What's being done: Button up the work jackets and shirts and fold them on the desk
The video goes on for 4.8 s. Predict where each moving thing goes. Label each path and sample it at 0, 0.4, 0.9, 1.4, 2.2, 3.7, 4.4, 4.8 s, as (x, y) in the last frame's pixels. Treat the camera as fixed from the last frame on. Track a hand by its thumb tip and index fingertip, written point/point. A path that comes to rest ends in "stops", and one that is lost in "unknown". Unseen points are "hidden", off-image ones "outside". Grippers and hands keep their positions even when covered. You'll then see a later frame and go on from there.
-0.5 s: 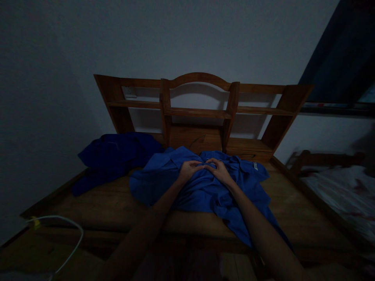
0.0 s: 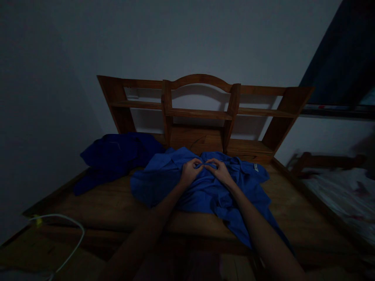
left hand: (204, 165)/(203, 164) (200, 165)/(195, 162) (198, 164)/(200, 160) (202, 168)/(198, 163) (203, 171)/(201, 169) stops
right hand: (207, 166)/(205, 163) (215, 159)/(213, 158) (214, 169)/(208, 159) (204, 167)/(204, 164) (205, 169)/(203, 167) (206, 173)/(204, 171) (206, 172)/(204, 171) (205, 169)/(205, 168)

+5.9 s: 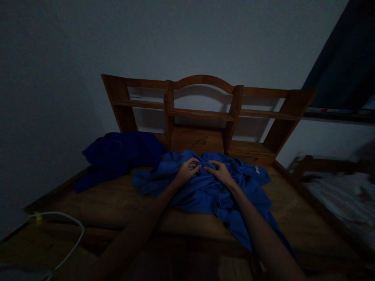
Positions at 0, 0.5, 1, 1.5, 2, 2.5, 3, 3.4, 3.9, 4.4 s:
right hand: (207, 168)/(205, 165) (205, 171)/(202, 164) (204, 172)/(201, 164) (203, 174)/(201, 163) (204, 175)/(201, 162) (205, 171)/(202, 162) stops

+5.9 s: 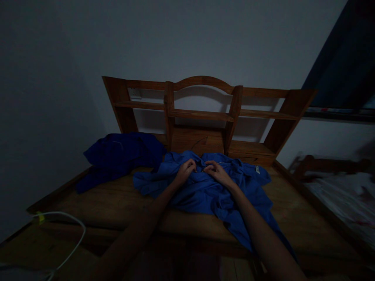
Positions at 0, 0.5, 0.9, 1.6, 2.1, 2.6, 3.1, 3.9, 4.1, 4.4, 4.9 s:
light blue short-sleeved work shirt with neon stripes: (204, 188) (204, 188) (204, 188) (205, 188) (205, 189) (197, 181) (189, 189) (169, 135) (154, 133) (86, 93) (111, 150)
left hand: (195, 166)/(196, 168) (195, 165)/(195, 168) (196, 165)/(195, 168) (195, 166)/(196, 168) (199, 166)/(195, 164) (130, 145)/(134, 144) (114, 192)/(120, 192) (169, 160)/(163, 142) (141, 140)/(144, 130) (84, 109)/(61, 76) (120, 164)/(131, 155)
right hand: (206, 171)/(205, 164) (206, 171)/(205, 164) (206, 171)/(205, 164) (206, 172)/(202, 166) (204, 172)/(200, 168) (222, 197)/(218, 166) (217, 182)/(209, 163) (181, 105)/(176, 109) (155, 121)/(158, 114) (183, 162)/(186, 153) (219, 175)/(217, 174)

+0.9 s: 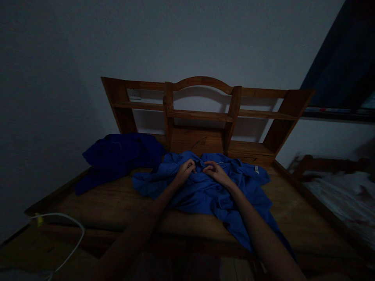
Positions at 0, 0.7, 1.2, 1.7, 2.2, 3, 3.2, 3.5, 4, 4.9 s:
light blue short-sleeved work shirt with neon stripes: (204, 188) (204, 188) (205, 190) (196, 181) (189, 190) (168, 136) (153, 134) (85, 94) (110, 151) (117, 154)
left hand: (195, 166)/(195, 168) (194, 166)/(195, 169) (198, 166)/(195, 164) (129, 146)/(133, 145) (113, 193)/(119, 193) (168, 160)/(162, 143) (140, 140)/(143, 130) (83, 110)/(59, 77) (119, 165)/(130, 156) (184, 162)/(187, 161)
right hand: (206, 171)/(205, 165) (205, 172)/(201, 167) (204, 172)/(199, 169) (222, 197)/(217, 166) (217, 183)/(208, 164) (180, 106)/(174, 110) (153, 122)/(156, 115) (182, 163)/(185, 153) (218, 175)/(216, 174) (218, 162)/(217, 164)

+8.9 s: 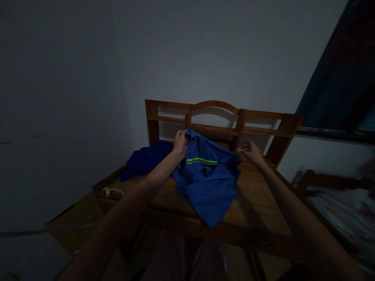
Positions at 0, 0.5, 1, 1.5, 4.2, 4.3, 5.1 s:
light blue short-sleeved work shirt with neon stripes: (207, 176) (210, 182) (222, 170) (230, 172) (220, 173) (217, 184) (210, 193)
left hand: (191, 130)/(190, 133) (219, 142)/(216, 136) (197, 162)/(195, 160) unknown
right hand: (241, 151)/(242, 142) (220, 146)/(219, 148) (252, 115)/(246, 115) (289, 102)/(285, 100) unknown

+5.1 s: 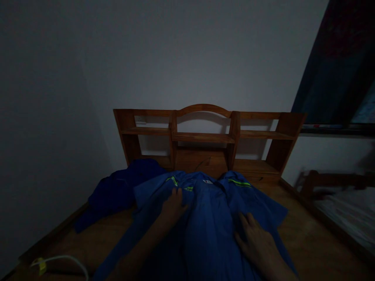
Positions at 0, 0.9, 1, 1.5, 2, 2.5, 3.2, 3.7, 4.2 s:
light blue short-sleeved work shirt with neon stripes: (208, 226) (207, 249) (207, 251) (208, 246) (222, 248) (220, 231) (221, 235) (224, 239) (225, 240)
left hand: (187, 205)/(183, 193) (197, 232)/(194, 230) (192, 228)/(191, 216) (191, 239)/(189, 217) (208, 228)/(199, 225) (200, 187)/(202, 190) (215, 195)/(217, 192) (227, 207)/(221, 183) (220, 195)/(220, 186)
right hand: (238, 230)/(235, 216) (224, 278)/(218, 252) (241, 260)/(236, 240) (273, 248)/(268, 232) unknown

